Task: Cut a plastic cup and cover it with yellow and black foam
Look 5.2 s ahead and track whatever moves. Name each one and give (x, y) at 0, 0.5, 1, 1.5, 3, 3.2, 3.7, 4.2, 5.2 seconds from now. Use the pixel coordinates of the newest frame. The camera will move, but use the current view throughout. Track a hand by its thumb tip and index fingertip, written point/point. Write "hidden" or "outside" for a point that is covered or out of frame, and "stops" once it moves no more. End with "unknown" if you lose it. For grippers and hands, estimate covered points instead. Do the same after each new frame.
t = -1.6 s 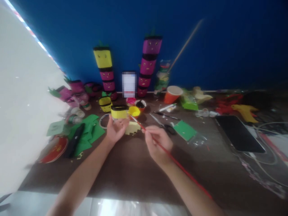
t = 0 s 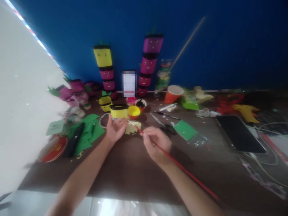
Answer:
long red paintbrush: (174, 160) (171, 155) (173, 158) (170, 154) (172, 158) (174, 158) (169, 151) (167, 153) (184, 150)
right hand: (145, 133)/(145, 136) (146, 133)/(146, 134) (147, 133)/(147, 136) (146, 132)/(146, 133) (146, 134)/(147, 136) (148, 133)/(149, 135) (147, 131)/(148, 132) (143, 134)/(145, 137) (163, 125)/(163, 127)

